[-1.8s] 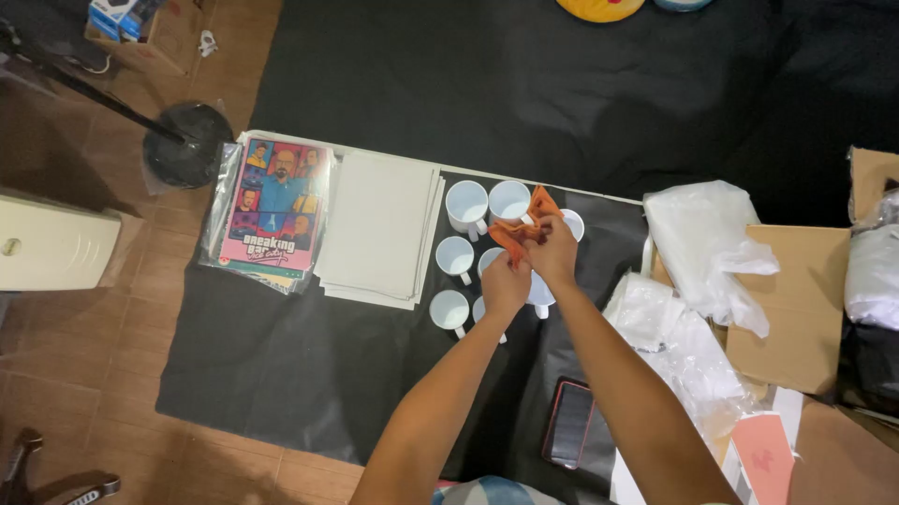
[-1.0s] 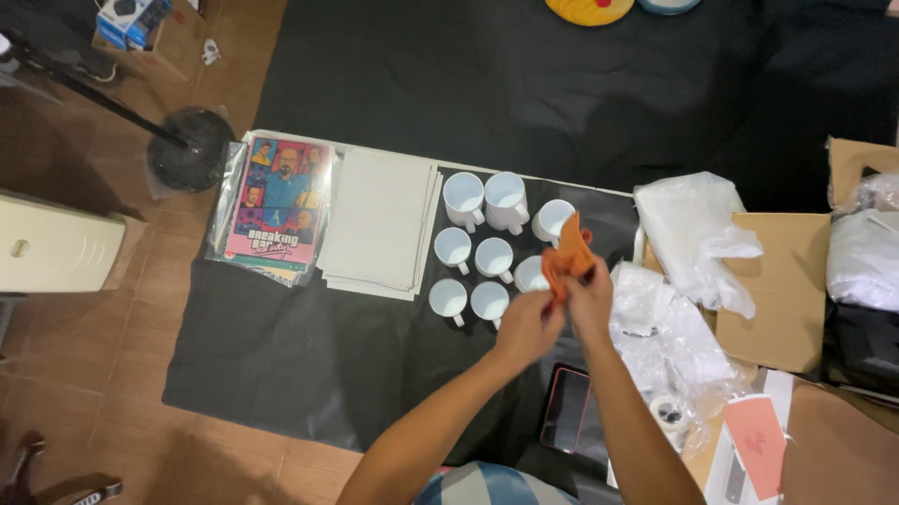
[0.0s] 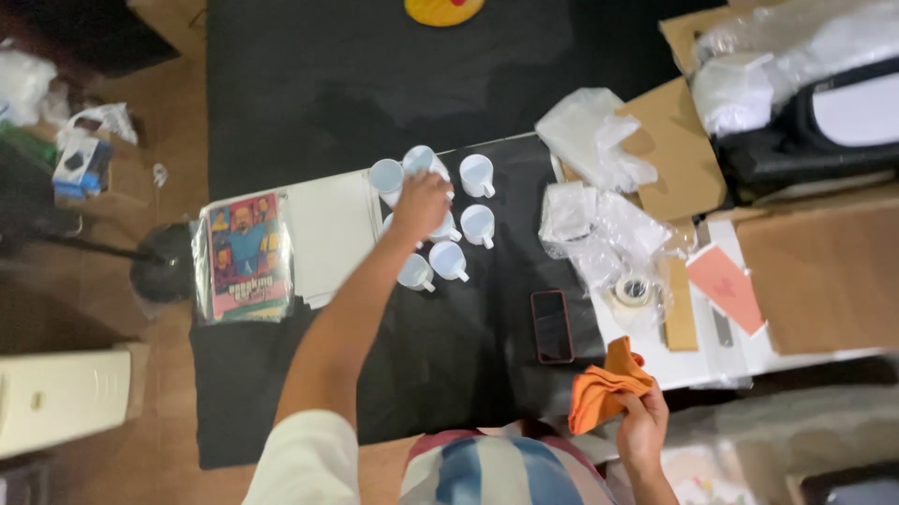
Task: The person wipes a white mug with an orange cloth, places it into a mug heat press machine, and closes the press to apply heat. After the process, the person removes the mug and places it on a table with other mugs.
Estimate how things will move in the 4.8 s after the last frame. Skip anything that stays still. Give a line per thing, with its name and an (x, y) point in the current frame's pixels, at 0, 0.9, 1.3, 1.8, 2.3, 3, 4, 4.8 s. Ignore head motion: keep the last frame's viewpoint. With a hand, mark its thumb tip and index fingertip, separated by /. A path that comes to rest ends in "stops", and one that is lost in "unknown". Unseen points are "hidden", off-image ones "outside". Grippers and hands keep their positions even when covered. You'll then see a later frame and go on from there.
orange cloth: (608, 389) (599, 448) (601, 455) (645, 470) outside outside outside outside
left hand: (447, 200)/(451, 187) (452, 184)/(455, 183) (459, 167)/(463, 167) (543, 428)/(537, 421) outside outside outside outside
right hand: (617, 393)/(624, 375) (608, 453)/(624, 437) (609, 464)/(624, 447) (650, 492)/(671, 466) outside outside outside outside

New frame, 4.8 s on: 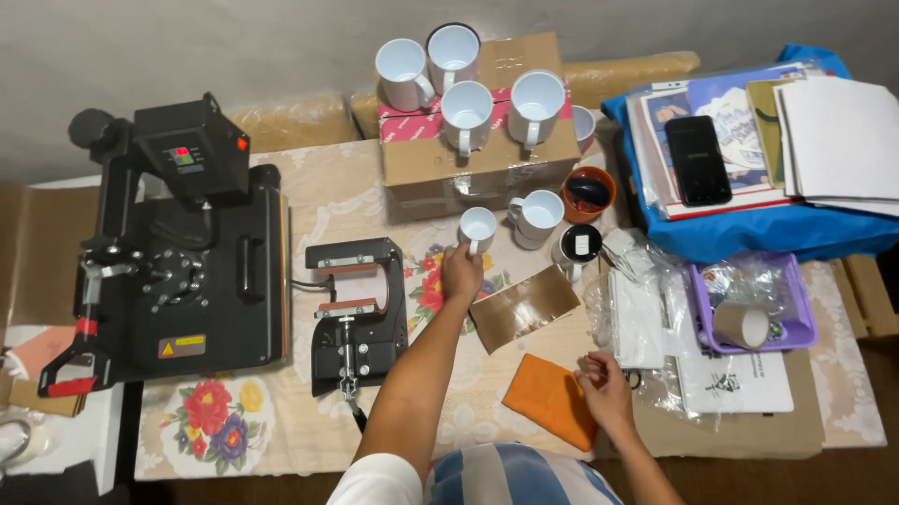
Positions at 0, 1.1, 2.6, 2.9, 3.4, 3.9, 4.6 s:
small white mug: (476, 229) (516, 314) (505, 316) (503, 315) (499, 320) (501, 343) (419, 313)
small glossy brown wrap sheet: (524, 307) (524, 315) (502, 316) (498, 315) (496, 320) (495, 348) (409, 320)
left hand: (476, 255)/(475, 254) (514, 304)/(508, 308) (503, 329)/(501, 323) (507, 336)/(505, 327) (492, 338)/(479, 319) (457, 384)/(451, 370) (272, 311)/(265, 302)
right hand: (579, 372)/(588, 355) (532, 311)/(536, 304) (506, 335)/(516, 326) (502, 332)/(515, 327) (500, 340)/(513, 331) (509, 357)/(527, 348) (419, 329)/(441, 322)

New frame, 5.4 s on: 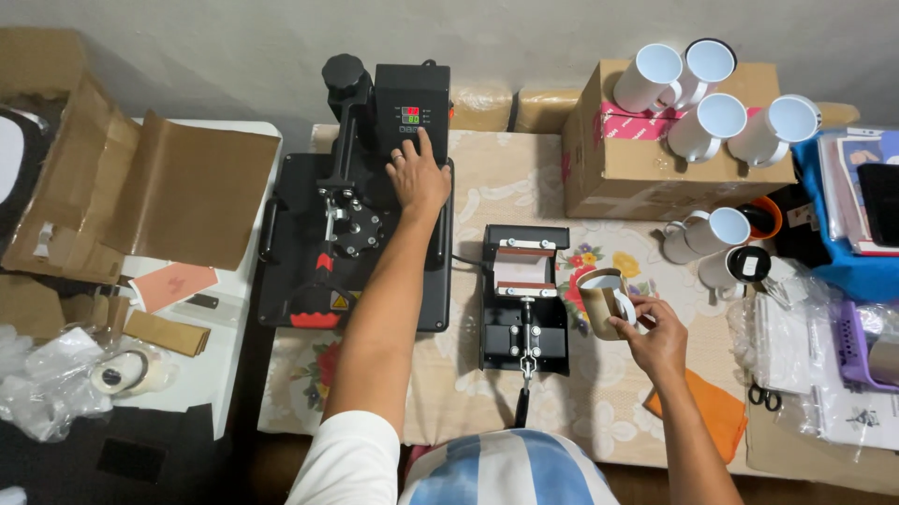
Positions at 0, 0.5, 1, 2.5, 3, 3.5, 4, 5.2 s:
small white mug: (607, 303) (596, 290) (590, 279) (581, 278) stops
small glossy brown wrap sheet: (601, 307) (592, 295) (586, 282) (578, 282) stops
left hand: (447, 169)/(421, 130) (478, 238)/(462, 223) (519, 410)/(506, 402) (536, 401)/(530, 403) stops
right hand: (609, 318)/(632, 317) (604, 306)/(624, 298) (606, 294)/(613, 284) (591, 290)/(594, 278) stops

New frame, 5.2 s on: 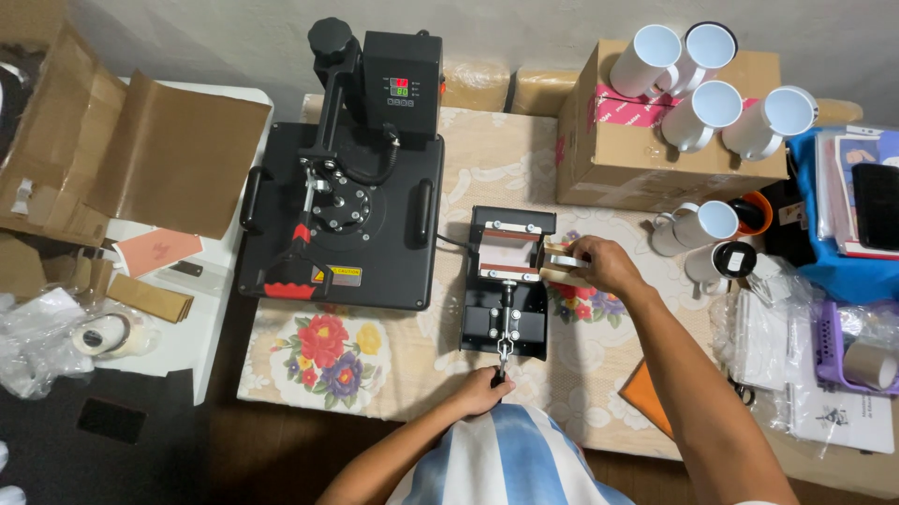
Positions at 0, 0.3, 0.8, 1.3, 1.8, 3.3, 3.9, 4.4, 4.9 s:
orange cloth: (646, 396) (646, 396) (646, 396) (646, 396) (646, 396) (646, 396) (663, 399) (543, 337) (530, 326)
small white mug: (565, 261) (550, 255) (504, 250) (502, 255) (503, 251) (513, 245) stops
small glossy brown wrap sheet: (562, 265) (546, 255) (499, 250) (498, 255) (500, 252) (506, 246) stops
black mug press lever: (499, 383) (499, 382) (499, 380) (500, 389) (504, 395) (514, 279) stops
left hand: (514, 383)/(508, 386) (515, 383)/(508, 385) (515, 384)/(510, 387) (515, 387)/(500, 389) (508, 425)/(500, 398) (518, 267)/(523, 260) (523, 270)/(530, 259) stops
right hand: (575, 275)/(577, 263) (563, 266)/(561, 257) (510, 262)/(524, 255) (514, 258)/(506, 239) (511, 253)/(503, 245) (572, 283)/(566, 269) (673, 389)/(673, 380) (548, 329)/(585, 302) (510, 330)/(506, 301)

